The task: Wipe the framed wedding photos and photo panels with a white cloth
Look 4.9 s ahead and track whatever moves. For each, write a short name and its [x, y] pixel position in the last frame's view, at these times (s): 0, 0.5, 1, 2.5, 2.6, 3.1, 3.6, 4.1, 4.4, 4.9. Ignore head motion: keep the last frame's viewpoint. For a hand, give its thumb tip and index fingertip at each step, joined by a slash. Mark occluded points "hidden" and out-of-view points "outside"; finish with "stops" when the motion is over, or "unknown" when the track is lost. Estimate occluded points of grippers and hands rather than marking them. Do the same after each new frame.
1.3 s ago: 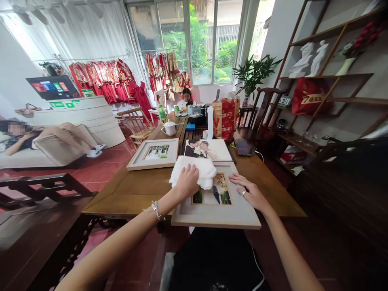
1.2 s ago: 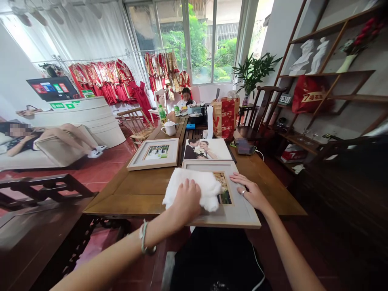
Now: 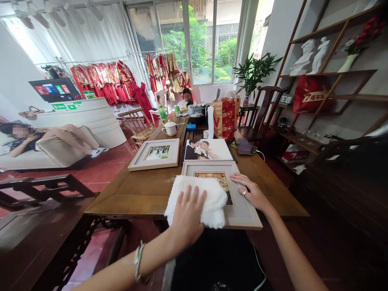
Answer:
white cloth: [196, 201] [195, 182] [199, 186] [200, 223] [203, 219] [206, 184] [209, 172] [208, 175] [227, 216] [217, 166]
left hand: [198, 224]/[206, 193] [199, 199]/[203, 176] [204, 204]/[207, 177] [207, 257]/[213, 208] [210, 251]/[217, 206] [213, 201]/[216, 176] [213, 182]/[217, 163] [216, 189]/[224, 174] [233, 243]/[249, 213] [224, 177]/[231, 162]

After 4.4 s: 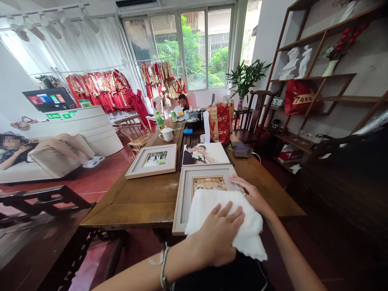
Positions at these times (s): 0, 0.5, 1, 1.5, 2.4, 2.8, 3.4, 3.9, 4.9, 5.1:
white cloth: [226, 220] [215, 170] [223, 214] [204, 183] [190, 175] [188, 203] [195, 175] [204, 238] [222, 233] [217, 213]
left hand: [233, 248]/[247, 216] [222, 181]/[227, 165] [234, 236]/[238, 208] [209, 195]/[215, 176] [192, 189]/[197, 168] [191, 222]/[200, 196] [198, 188]/[209, 170] [201, 275]/[222, 222] [228, 262]/[240, 220] [224, 236]/[230, 202]

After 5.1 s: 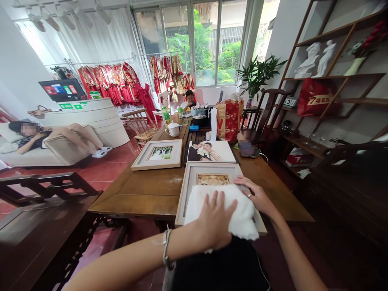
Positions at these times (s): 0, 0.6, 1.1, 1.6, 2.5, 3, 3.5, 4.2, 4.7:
white cloth: [221, 211] [229, 172] [213, 193] [213, 206] [202, 187] [201, 180] [202, 192] [206, 213] [197, 173]
left hand: [227, 235]/[235, 201] [239, 178]/[243, 169] [219, 206]/[224, 192] [225, 226]/[231, 203] [207, 204]/[217, 182] [200, 193]/[213, 181] [204, 212]/[210, 187] [210, 239]/[214, 201] [200, 186]/[210, 166]

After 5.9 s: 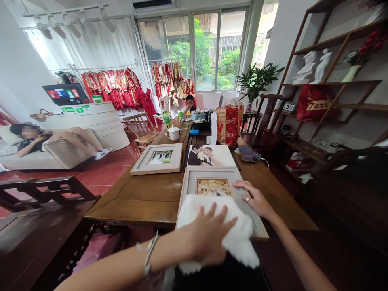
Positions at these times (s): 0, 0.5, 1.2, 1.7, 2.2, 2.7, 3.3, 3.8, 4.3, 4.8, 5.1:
white cloth: [216, 228] [197, 180] [201, 191] [205, 209] [203, 182] [228, 231] [219, 173] [193, 171] [199, 195] [200, 193] [202, 212]
left hand: [225, 253]/[237, 221] [203, 194]/[210, 172] [202, 209]/[216, 186] [203, 231]/[222, 207] [206, 198]/[219, 179] [241, 263]/[259, 230] [222, 181]/[236, 174] [197, 181]/[211, 177] [196, 211]/[214, 190] [199, 211]/[215, 188] [201, 239]/[217, 204]

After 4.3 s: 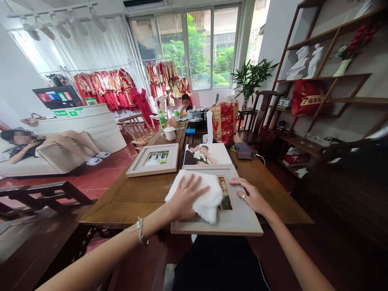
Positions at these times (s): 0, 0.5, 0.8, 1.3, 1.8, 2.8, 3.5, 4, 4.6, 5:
white cloth: [195, 194] [195, 192] [198, 212] [188, 193] [192, 192] [199, 180] [214, 219] [211, 192] [210, 205] [216, 170]
left hand: [192, 210]/[210, 189] [196, 210]/[211, 187] [197, 238]/[212, 203] [182, 209]/[198, 188] [192, 210]/[202, 182] [204, 198]/[210, 173] [217, 239]/[223, 203] [216, 205]/[223, 184] [222, 222]/[230, 198] [222, 181]/[234, 170]
right hand: [239, 192]/[230, 184] [238, 193]/[230, 184] [238, 193]/[230, 184] [239, 192]/[230, 184] [239, 193]/[230, 184] [238, 192]/[230, 184] [238, 193]/[230, 185] [238, 192]/[231, 186] [238, 192]/[232, 187] [238, 192]/[238, 191]

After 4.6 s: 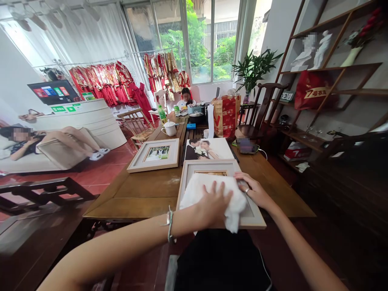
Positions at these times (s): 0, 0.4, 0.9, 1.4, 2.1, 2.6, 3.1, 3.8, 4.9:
white cloth: [213, 200] [219, 165] [177, 173] [205, 223] [203, 226] [197, 172] [201, 223] [202, 231] [203, 197]
left hand: [225, 216]/[233, 193] [224, 176]/[236, 165] [189, 179]/[198, 172] [203, 248]/[227, 212] [196, 256]/[221, 213] [201, 185]/[208, 165] [197, 250]/[216, 210] [197, 258]/[216, 215] [206, 216]/[216, 187]
right hand: [241, 187]/[234, 181] [241, 187]/[240, 186] [241, 187]/[240, 185] [241, 187]/[238, 185] [241, 188]/[236, 182] [242, 188]/[230, 178] stops

